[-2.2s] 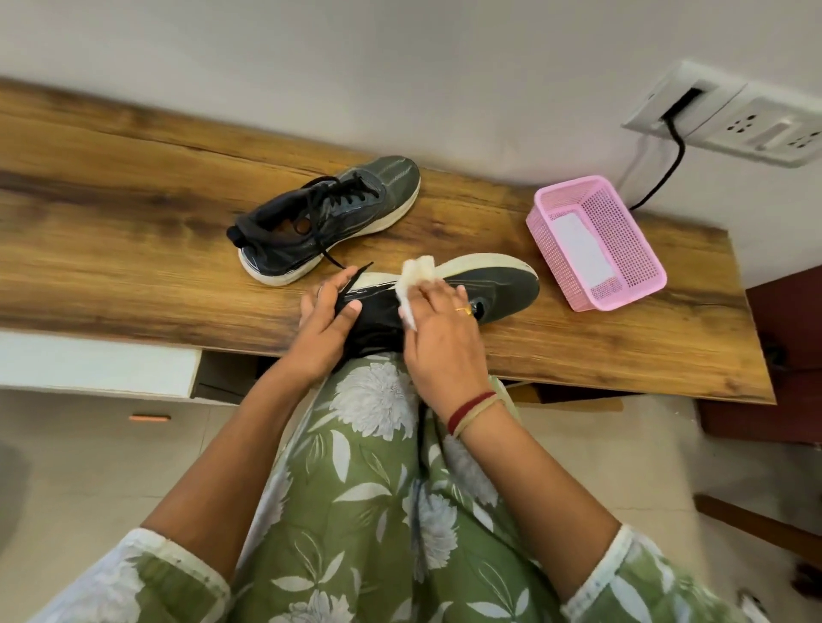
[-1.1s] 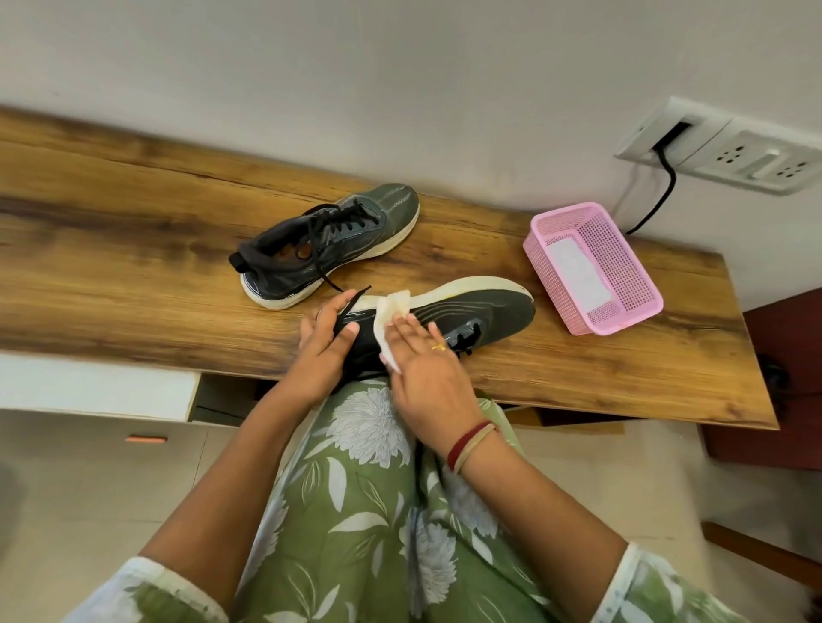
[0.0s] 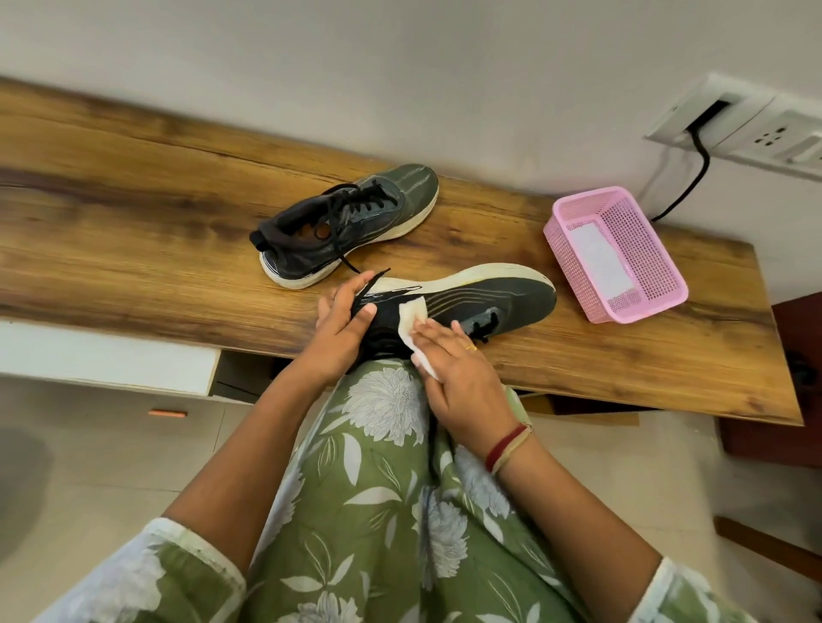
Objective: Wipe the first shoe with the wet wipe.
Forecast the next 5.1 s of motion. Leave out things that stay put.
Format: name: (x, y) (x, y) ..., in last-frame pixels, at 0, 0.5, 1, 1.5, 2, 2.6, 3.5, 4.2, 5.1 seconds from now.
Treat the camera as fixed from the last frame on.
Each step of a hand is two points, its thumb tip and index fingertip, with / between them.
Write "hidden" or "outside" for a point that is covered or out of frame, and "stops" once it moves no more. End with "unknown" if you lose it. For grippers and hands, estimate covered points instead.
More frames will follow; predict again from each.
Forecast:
dark grey sneaker with cream sole: (455, 306) (454, 305) (446, 307) (453, 303) (454, 300) (454, 302) (432, 308) (443, 311) (460, 303)
white wet wipe: (412, 324) (413, 319) (511, 284) (406, 322) (413, 319) (414, 319) (444, 301) (494, 299) (433, 318)
left hand: (374, 301)/(376, 265) (369, 300)/(373, 266) (369, 298)/(370, 266) (369, 301)/(371, 267) (369, 301)/(371, 267) (371, 298)/(372, 265) (371, 299)/(372, 266) (403, 313)/(372, 270) (404, 325)/(375, 266)
right hand: (426, 362)/(416, 334) (430, 360)/(417, 325) (506, 300)/(508, 279) (418, 360)/(407, 332) (431, 354)/(416, 326) (425, 359)/(413, 333) (450, 346)/(435, 314) (507, 295)/(498, 279) (426, 345)/(418, 323)

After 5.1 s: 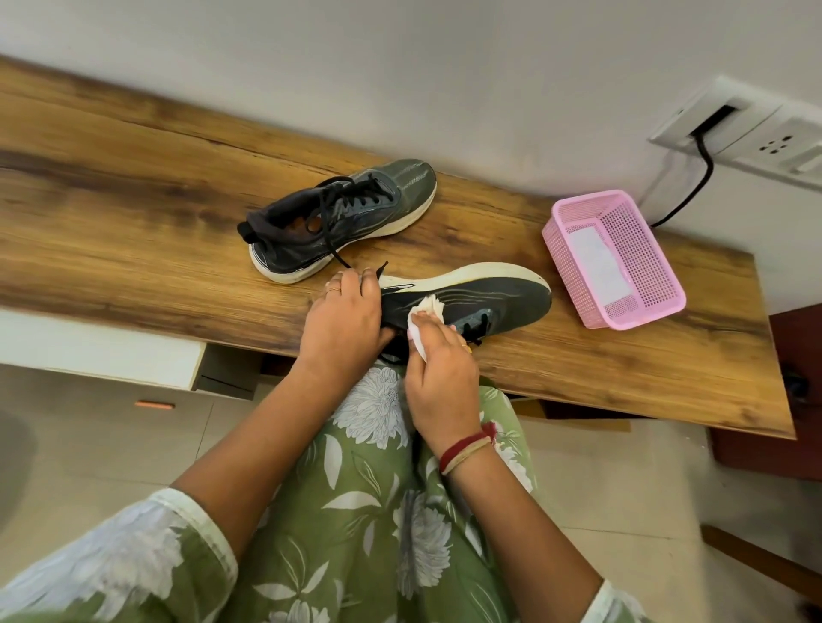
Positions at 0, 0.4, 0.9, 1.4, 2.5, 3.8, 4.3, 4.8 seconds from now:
white wet wipe: (424, 317) (503, 307) (437, 309) (400, 323) (433, 330) (469, 308) (528, 311) (360, 314)
left hand: (394, 323)/(366, 261) (403, 324)/(368, 269) (401, 327)/(365, 282) (375, 299)/(361, 287) (386, 331)/(363, 290) (394, 328)/(365, 289) (401, 330)/(371, 278) (362, 309)/(358, 272)
right hand: (414, 345)/(408, 322) (508, 293)/(492, 281) (434, 342)/(423, 310) (403, 364)/(388, 328) (444, 311)/(417, 310) (450, 333)/(457, 296) (545, 290)/(521, 293) (343, 344)/(344, 323)

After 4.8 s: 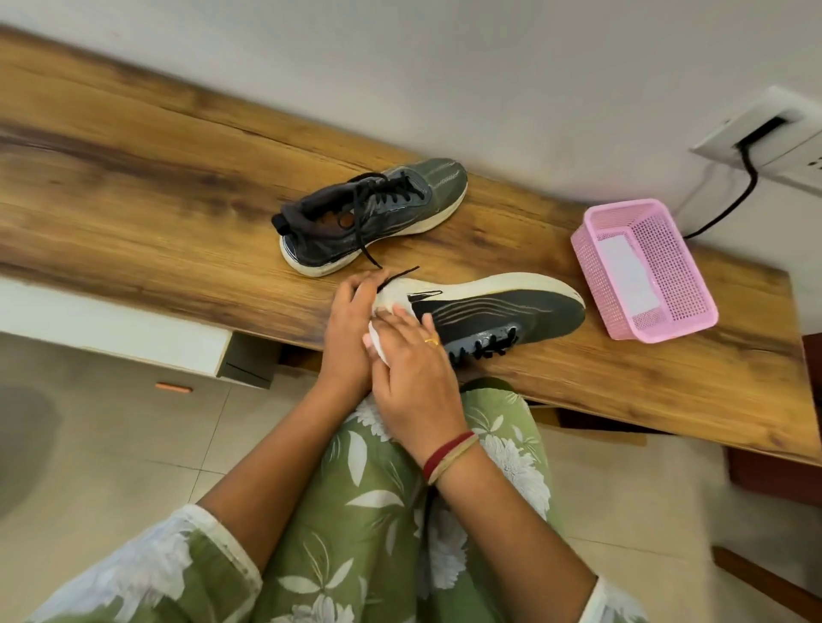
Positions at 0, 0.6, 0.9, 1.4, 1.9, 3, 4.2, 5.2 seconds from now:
dark grey sneaker with cream sole: (475, 316) (473, 310) (460, 325) (482, 343) (483, 352) (474, 350) (464, 345) (482, 335)
white wet wipe: (389, 312) (435, 322) (485, 287) (520, 307) (512, 308) (493, 328) (475, 328) (428, 330)
left hand: (389, 307)/(387, 269) (404, 335)/(379, 276) (420, 340)/(404, 258) (404, 340)/(419, 280) (412, 321)/(411, 315) (478, 364)/(431, 293) (477, 359)/(424, 289) (458, 339)/(392, 273)
right hand: (371, 341)/(372, 320) (436, 302)/(415, 315) (486, 289)/(470, 284) (532, 310)/(517, 289) (515, 320)/(504, 297) (493, 349)/(481, 322) (473, 338)/(459, 317) (426, 360)/(420, 329)

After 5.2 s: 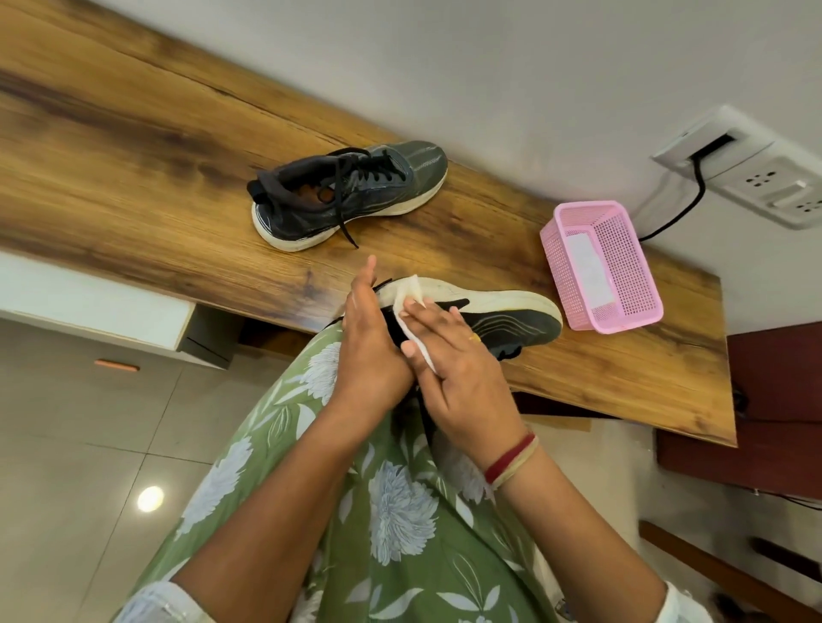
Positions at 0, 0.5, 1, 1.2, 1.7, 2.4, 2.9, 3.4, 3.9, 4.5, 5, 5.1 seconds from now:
dark grey sneaker with cream sole: (460, 316) (475, 314) (445, 325) (455, 324) (466, 314) (458, 321) (470, 311) (450, 320) (449, 324) (467, 366) (511, 392) (523, 397)
white wet wipe: (410, 308) (406, 301) (476, 301) (523, 292) (427, 295) (491, 276) (442, 293) (457, 293) (452, 312) (623, 421) (591, 441) (590, 431)
left hand: (437, 319)/(374, 250) (434, 326)/(377, 250) (453, 344)/(372, 250) (452, 346)/(373, 248) (445, 331)/(375, 248) (451, 347)/(371, 247) (454, 340)/(369, 246) (456, 342)/(371, 246) (448, 347)/(383, 260) (441, 383)/(400, 300) (515, 416)/(514, 320) (526, 418)/(526, 315)
right hand: (407, 337)/(400, 308) (404, 341)/(397, 314) (499, 272)/(479, 273) (541, 271)/(514, 268) (421, 330)/(415, 300) (495, 279)/(485, 261) (436, 320)/(432, 295) (453, 309)/(445, 291) (459, 323)/(443, 300) (683, 407)/(626, 404) (655, 432)/(589, 407) (662, 420)/(586, 392)

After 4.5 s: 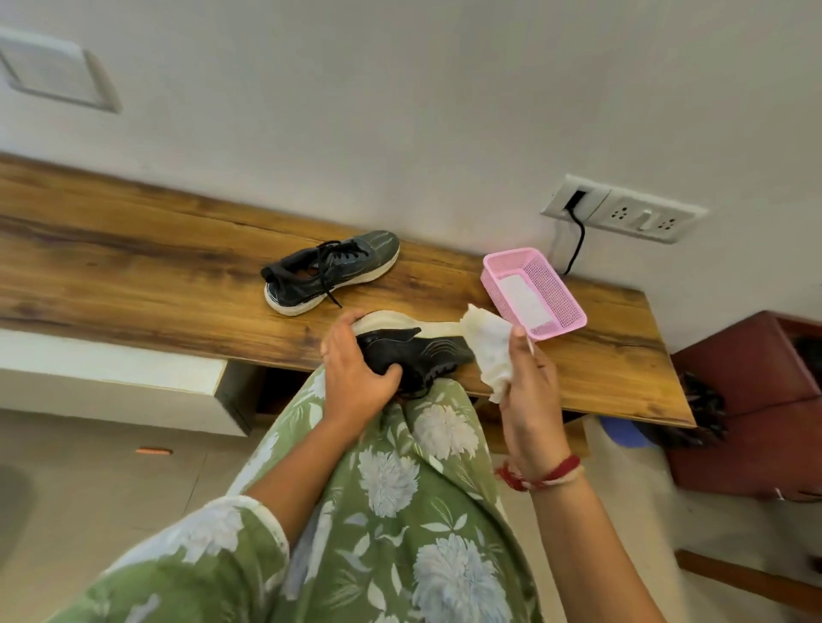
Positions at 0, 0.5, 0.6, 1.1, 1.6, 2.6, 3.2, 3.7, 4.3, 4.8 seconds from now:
dark grey sneaker with cream sole: (414, 353) (426, 345) (433, 346) (453, 346) (421, 343) (355, 353) (354, 349) (370, 340) (355, 351) (363, 354)
white wet wipe: (489, 346) (493, 377) (492, 371) (488, 348) (456, 336) (364, 344) (370, 346) (348, 347) (370, 338) (420, 336)
left hand: (398, 367)/(362, 316) (434, 362)/(415, 300) (440, 361)/(420, 295) (457, 355)/(440, 289) (416, 341)/(366, 308) (356, 364)/(305, 324) (355, 366)/(303, 320) (356, 358)/(309, 319) (360, 365)/(308, 322) (360, 367)/(308, 323)
right hand: (517, 328)/(488, 335) (524, 358)/(490, 358) (524, 348)/(489, 351) (499, 335)/(464, 338) (461, 334)/(437, 340) (366, 366)/(358, 338) (368, 364)/(370, 339) (353, 372)/(348, 341) (368, 348)/(368, 323) (444, 328)/(421, 333)

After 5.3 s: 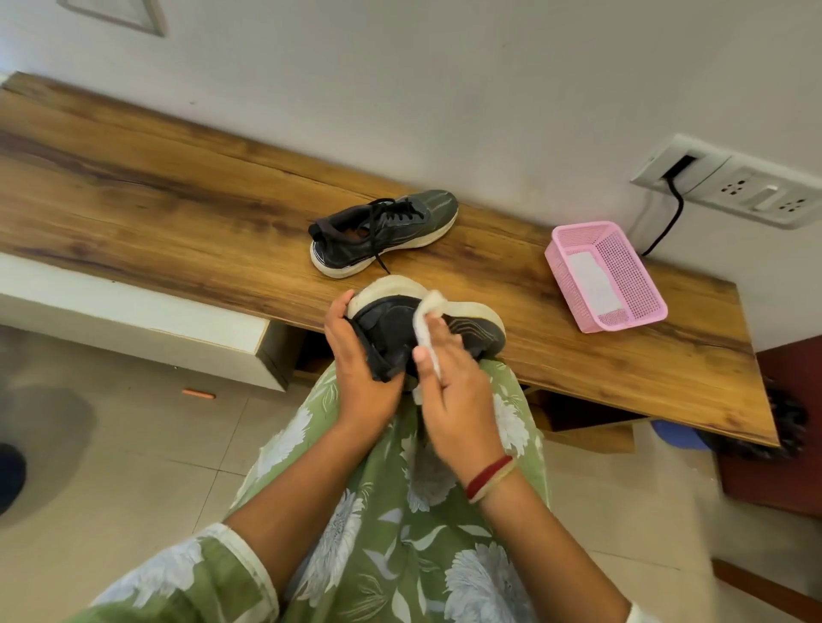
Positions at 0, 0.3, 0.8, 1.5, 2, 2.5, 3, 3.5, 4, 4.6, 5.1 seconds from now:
dark grey sneaker with cream sole: (411, 326) (406, 323) (418, 321) (415, 324) (411, 320) (413, 318) (414, 318) (428, 317) (431, 320) (431, 333) (447, 328)
white wet wipe: (428, 320) (491, 331) (365, 329) (444, 334) (465, 352) (437, 324) (424, 349) (389, 310) (365, 331) (544, 340) (518, 324)
left hand: (413, 344)/(356, 293) (393, 325)/(343, 288) (385, 325)/(338, 309) (386, 321)/(335, 293) (388, 316)/(338, 295) (390, 317)/(340, 294) (394, 324)/(341, 292) (397, 328)/(345, 305) (409, 374)/(379, 334) (417, 374)/(395, 305) (434, 369)/(398, 307)
right hand: (418, 343)/(424, 309) (529, 324)/(496, 309) (371, 361)/(364, 333) (427, 350)/(433, 331) (502, 340)/(473, 337) (419, 360)/(431, 315) (431, 354)/(415, 341) (390, 346)/(375, 302) (382, 364)/(351, 323) (553, 335)/(543, 318) (522, 311)/(508, 312)

